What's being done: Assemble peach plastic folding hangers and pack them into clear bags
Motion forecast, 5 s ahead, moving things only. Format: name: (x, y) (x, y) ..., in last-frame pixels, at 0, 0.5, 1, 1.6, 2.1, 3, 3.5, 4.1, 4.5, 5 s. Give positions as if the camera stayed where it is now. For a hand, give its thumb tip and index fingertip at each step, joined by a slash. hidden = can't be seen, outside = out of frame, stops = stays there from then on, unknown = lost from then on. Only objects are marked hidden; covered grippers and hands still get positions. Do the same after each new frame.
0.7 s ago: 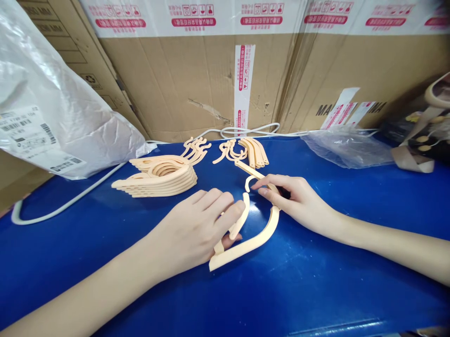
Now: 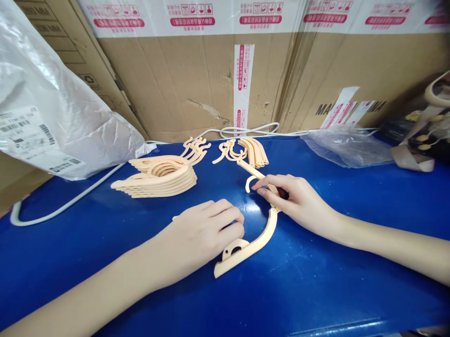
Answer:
peach folding hanger: (256, 219) (250, 223) (251, 232) (276, 268) (249, 267) (221, 208) (222, 204) stops
small peach clip hook: (176, 218) (176, 218) (176, 218) (195, 220) (228, 197) (274, 202) (265, 198) (264, 201) (267, 202) (266, 207)
left hand: (230, 228)/(237, 239) (243, 250)/(252, 228) (238, 249)/(249, 245) (263, 290)/(269, 287) (235, 245)/(243, 254) (215, 193)/(221, 197) (247, 228)/(244, 219) (243, 219)/(242, 215) (243, 219)/(243, 214) (244, 220)/(244, 219)
right hand: (260, 191)/(254, 192) (257, 214)/(258, 221) (257, 219)/(257, 212) (197, 222)/(201, 208) (230, 200)/(233, 201) (270, 211)/(273, 207) (266, 202)/(268, 208) (262, 203)/(255, 205) (260, 210)/(256, 214) (263, 216)/(268, 216)

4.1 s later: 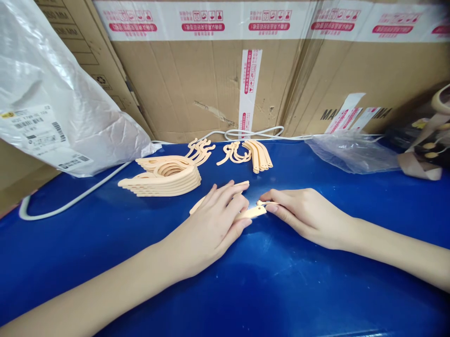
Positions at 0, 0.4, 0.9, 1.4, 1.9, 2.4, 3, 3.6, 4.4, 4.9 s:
peach folding hanger: (229, 203) (229, 203) (230, 205) (230, 205) (230, 208) (230, 209) (232, 208) (229, 217) (233, 216) (245, 213)
small peach clip hook: (270, 203) (273, 205) (272, 209) (271, 210) (269, 213) (272, 217) (276, 221) (260, 216) (259, 206) (259, 200)
left hand: (248, 221)/(247, 217) (248, 220)/(248, 216) (249, 222)/(249, 221) (249, 222)/(250, 219) (249, 224)/(252, 222) (249, 225)/(249, 225) (252, 226)/(247, 225) (234, 208)/(239, 197) (240, 209)/(238, 196) (224, 208)/(244, 204)
right hand: (268, 205)/(260, 208) (266, 213)/(261, 217) (268, 218)/(272, 219) (267, 219)/(271, 219) (269, 219)/(275, 220) (264, 224)/(271, 218) (265, 226)/(273, 221) (276, 221)/(257, 222) (274, 246)/(245, 242) (276, 203)/(260, 202)

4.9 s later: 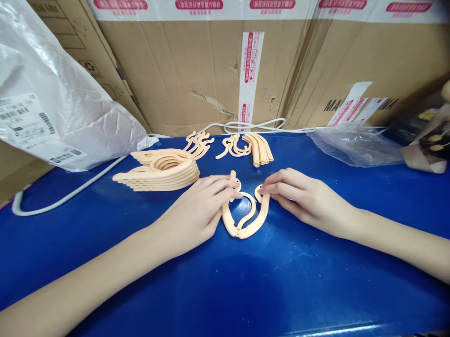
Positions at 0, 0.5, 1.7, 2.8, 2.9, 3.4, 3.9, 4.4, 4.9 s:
peach folding hanger: (245, 208) (263, 227) (253, 211) (207, 162) (178, 150) (155, 156) stops
small peach clip hook: (259, 194) (250, 208) (239, 197) hidden hidden hidden hidden hidden hidden
left hand: (223, 202)/(244, 199) (245, 239)/(261, 204) (258, 247)/(250, 182) (213, 189)/(211, 146) (188, 170)/(186, 133) (162, 166)/(161, 136) (163, 169)/(160, 136) (161, 171)/(161, 136) (159, 168)/(158, 134)
right hand: (277, 197)/(260, 196) (270, 219)/(259, 207) (272, 203)/(284, 214) (274, 194)/(266, 196) (270, 204)/(262, 196) (267, 217)/(253, 198) stops

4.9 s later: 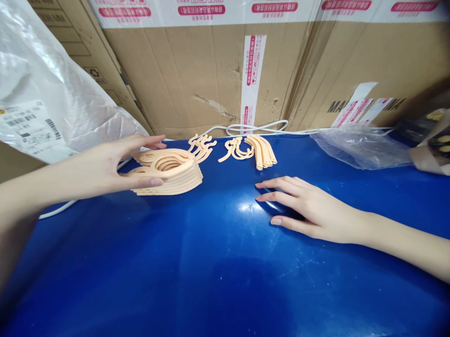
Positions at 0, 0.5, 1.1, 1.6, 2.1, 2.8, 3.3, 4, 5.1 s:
pair of peach hanger arms: (269, 150) (269, 150) (269, 150) (269, 150) (269, 150) (269, 150) (269, 150) (268, 150) (256, 212)
left hand: (163, 173)/(162, 138) (137, 160)/(138, 150) (149, 159)/(143, 157) (131, 147)/(134, 141) (234, 217)/(245, 185) (245, 220)/(249, 192) (244, 219)/(247, 191) (244, 219)/(247, 192) (244, 218)/(245, 209)
right hand: (273, 222)/(258, 204) (273, 222)/(258, 203) (273, 222)/(257, 203) (273, 221)/(258, 204) (274, 221)/(257, 204) (272, 220)/(254, 195) (272, 219)/(254, 195) (257, 143)/(270, 131) (273, 224)/(250, 201)

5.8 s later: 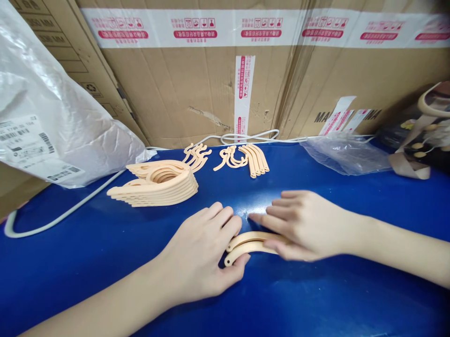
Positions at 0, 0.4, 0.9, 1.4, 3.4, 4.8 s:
pair of peach hanger arms: (259, 242) (267, 253) stops
peach hanger top hook: (222, 160) (222, 160) (222, 161) (215, 171) hidden hidden
small peach clip hook: hidden hidden hidden (188, 154) (189, 146) (200, 160)
left hand: (244, 252)/(238, 242) (246, 252)/(243, 250) (239, 208)/(229, 196) unknown
right hand: (263, 239)/(253, 218) (233, 167)/(236, 165) (226, 163)/(229, 162) (215, 177)/(212, 173) (273, 206)/(261, 204) (274, 207)/(262, 205)

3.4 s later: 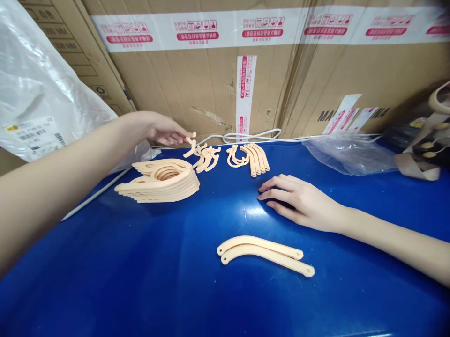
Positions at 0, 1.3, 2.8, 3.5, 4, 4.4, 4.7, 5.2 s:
small peach clip hook: (191, 145) (201, 159) (241, 208) (246, 218) (246, 218) (245, 216) (244, 214) (246, 211)
small peach clip hook: (200, 159) (200, 159) (200, 159) (204, 166) (255, 214) (246, 229) (244, 225) (245, 219)
left hand: (195, 143)/(194, 142) (216, 156)/(204, 157) (220, 167)/(207, 166) (215, 168)/(204, 166) (233, 219)/(229, 225) (228, 225)/(224, 231) (227, 222)/(227, 223) (224, 215)/(228, 218)
right hand: (270, 205)/(259, 202) (272, 205)/(261, 204) (267, 208)/(264, 207) (273, 265)/(268, 243) (279, 201)/(284, 205) (271, 226)/(264, 219) (269, 227)/(258, 217) (266, 221)/(260, 213)

